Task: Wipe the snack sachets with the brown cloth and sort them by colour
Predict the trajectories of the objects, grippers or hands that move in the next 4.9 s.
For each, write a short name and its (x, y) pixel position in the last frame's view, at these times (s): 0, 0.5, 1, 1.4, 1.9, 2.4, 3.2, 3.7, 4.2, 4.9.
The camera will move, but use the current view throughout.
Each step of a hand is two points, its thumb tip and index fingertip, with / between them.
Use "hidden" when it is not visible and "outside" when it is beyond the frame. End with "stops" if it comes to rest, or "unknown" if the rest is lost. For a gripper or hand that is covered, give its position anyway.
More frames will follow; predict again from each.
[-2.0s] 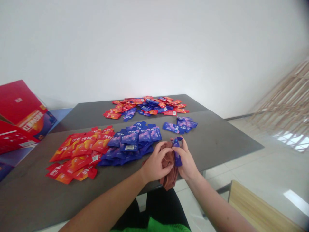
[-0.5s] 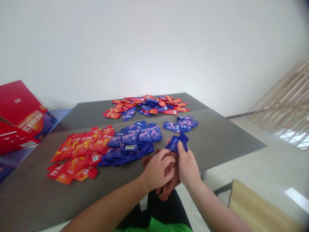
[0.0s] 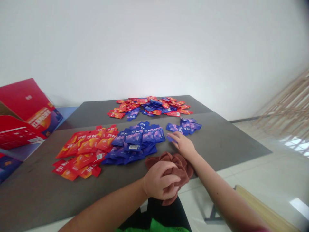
brown cloth: (176, 171) (176, 171) (176, 173) (170, 172) (186, 197) (189, 178) (201, 146) (189, 155) (202, 158) (192, 163)
blue sachet: (169, 139) (166, 144) stops
blue sachet: (174, 128) (174, 128) (172, 124) (186, 165) (193, 190) (188, 165) (186, 178) (187, 162) (182, 149) (164, 131)
left hand: (173, 186)/(179, 181) (173, 180)/(179, 173) (173, 175)/(177, 168) (167, 158)/(167, 152) (191, 165)/(192, 156) (182, 160)/(182, 170) (180, 161)/(184, 165) (174, 151)/(175, 156) (178, 156)/(178, 165) (166, 148)/(169, 153)
right hand: (174, 141)/(168, 134) (174, 136)/(172, 131) (176, 128)/(174, 126) (188, 162)/(180, 158) (196, 179)/(191, 181) (190, 160)/(186, 161) (197, 151)/(193, 151) (190, 161)/(186, 160) (215, 154)/(205, 149) (195, 143)/(190, 143)

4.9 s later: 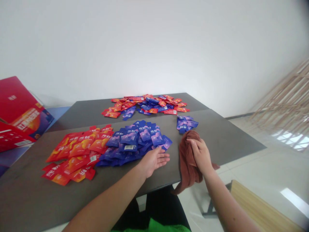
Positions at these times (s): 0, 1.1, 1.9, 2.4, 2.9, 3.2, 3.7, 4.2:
brown cloth: (189, 161) (188, 171) (188, 171) (186, 172) (178, 176) (176, 168) (178, 176) (175, 178)
blue sachet: (189, 124) (189, 124) (184, 137) (182, 148) (182, 149) (209, 143) (203, 151) (190, 135)
left hand: (163, 147)/(166, 152) (177, 167)/(179, 149) (178, 168)/(179, 150) (169, 148)/(173, 143) (176, 156)/(174, 145) (168, 152)/(168, 144) (175, 164)/(177, 155) (175, 169)/(179, 158)
right hand: (192, 141)/(187, 141) (177, 133)/(178, 126) (190, 142)/(187, 136) (194, 145)/(184, 142) (199, 142)/(183, 137) (207, 137)/(199, 132) (209, 145)/(196, 139) (194, 128)/(187, 132)

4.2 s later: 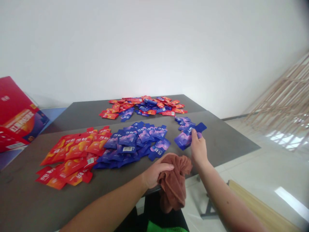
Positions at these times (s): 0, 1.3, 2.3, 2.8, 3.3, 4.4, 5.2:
brown cloth: (174, 179) (175, 179) (176, 192) (195, 156) (185, 145) (184, 153) (172, 173)
blue sachet: (189, 136) (187, 132) (176, 163) (190, 146) (163, 154) (157, 137) (157, 137)
left hand: (174, 169)/(178, 159) (177, 169)/(180, 160) (167, 151)/(168, 146) (168, 151)/(169, 141) (161, 144)/(166, 142) (173, 157)/(169, 137) (173, 162)/(173, 146)
right hand: (192, 129)/(186, 133) (187, 136)/(189, 132) (183, 160)/(174, 161) (195, 149)/(190, 153) (178, 157)/(181, 146) (186, 165)/(180, 161) (183, 130)/(182, 129)

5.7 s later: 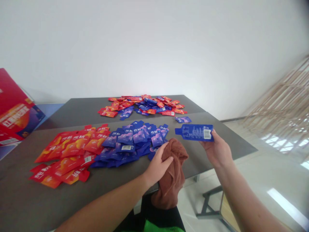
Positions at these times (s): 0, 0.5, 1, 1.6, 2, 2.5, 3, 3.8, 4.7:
brown cloth: (171, 171) (172, 180) (171, 180) (169, 181) (169, 187) (168, 182) (169, 181) (166, 182) (174, 181)
blue sachet: (196, 133) (175, 156) (182, 151) (180, 173) (183, 132) (171, 138) stops
blue sachet: (183, 120) (183, 120) (183, 120) (183, 120) (183, 120) (183, 120) (180, 119) (208, 153) (178, 136)
left hand: (172, 157)/(169, 143) (173, 158)/(169, 143) (178, 165)/(172, 144) (165, 153)/(165, 140) (177, 171)/(181, 155) (176, 170)/(180, 155) (176, 170)/(179, 154) (173, 164)/(176, 153) (180, 179)/(186, 164)
right hand: (210, 130)/(204, 131) (182, 140)/(177, 143) (186, 148)/(183, 145) (180, 173)/(178, 180) (185, 135)/(178, 131) (183, 125)/(182, 120) (179, 122)/(182, 121) (216, 151)/(209, 162) (185, 144)/(176, 139)

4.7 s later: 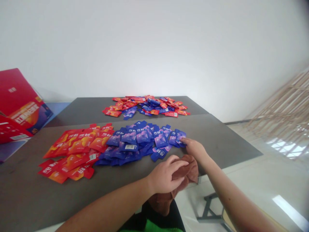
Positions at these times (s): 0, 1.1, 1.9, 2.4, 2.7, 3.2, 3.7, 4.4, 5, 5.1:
brown cloth: (176, 182) (162, 178) (163, 173) (158, 180) (157, 181) (151, 198) (134, 215) (119, 211) (123, 213) (123, 209)
red sachet: hidden hidden (153, 113) (163, 122) (176, 135) (157, 181) (140, 193) (122, 179) (93, 181) (49, 176)
left hand: (182, 180)/(189, 165) (164, 175)/(169, 159) (165, 175)/(168, 158) (164, 170)/(166, 153) (163, 165)/(163, 149) (159, 196)/(162, 173) (110, 229)/(123, 200) (116, 208)/(129, 201) (84, 181)/(95, 175) (39, 182)/(57, 173)
right hand: (187, 146)/(178, 140) (169, 128)/(171, 117) (152, 116)/(152, 112) unknown

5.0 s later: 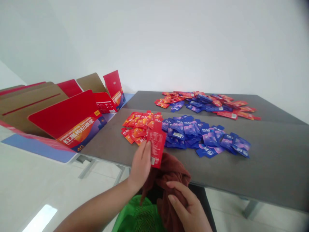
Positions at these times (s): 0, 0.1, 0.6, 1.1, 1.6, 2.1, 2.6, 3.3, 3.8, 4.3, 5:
brown cloth: (169, 180) (169, 177) (176, 178) (179, 176) (187, 175) (230, 193) (223, 185) (224, 184) (226, 183) (216, 185) (211, 185)
red sachet: (155, 145) (133, 132) (117, 132) (113, 134) stops
red sachet: hidden hidden hidden hidden hidden hidden hidden (219, 105) (230, 113) (241, 114) (258, 112)
left hand: (149, 143)/(153, 143) (128, 134)/(133, 133) (117, 136)/(117, 135) (136, 136)/(130, 125) (190, 177)/(191, 157) (224, 194)/(238, 191) (220, 192)/(233, 176) (222, 185)/(234, 181) (220, 192)/(233, 177) (217, 187)/(231, 174) (216, 179)/(227, 167)
right hand: (169, 196)/(166, 185) (177, 198)/(174, 186) (183, 197)/(180, 184) (188, 190)/(184, 176) (194, 184)/(198, 154) (240, 149)/(240, 143) (227, 117)/(235, 108) (214, 107)/(215, 103) (227, 121)/(229, 116) (249, 122)/(244, 115) (274, 118)/(268, 114)

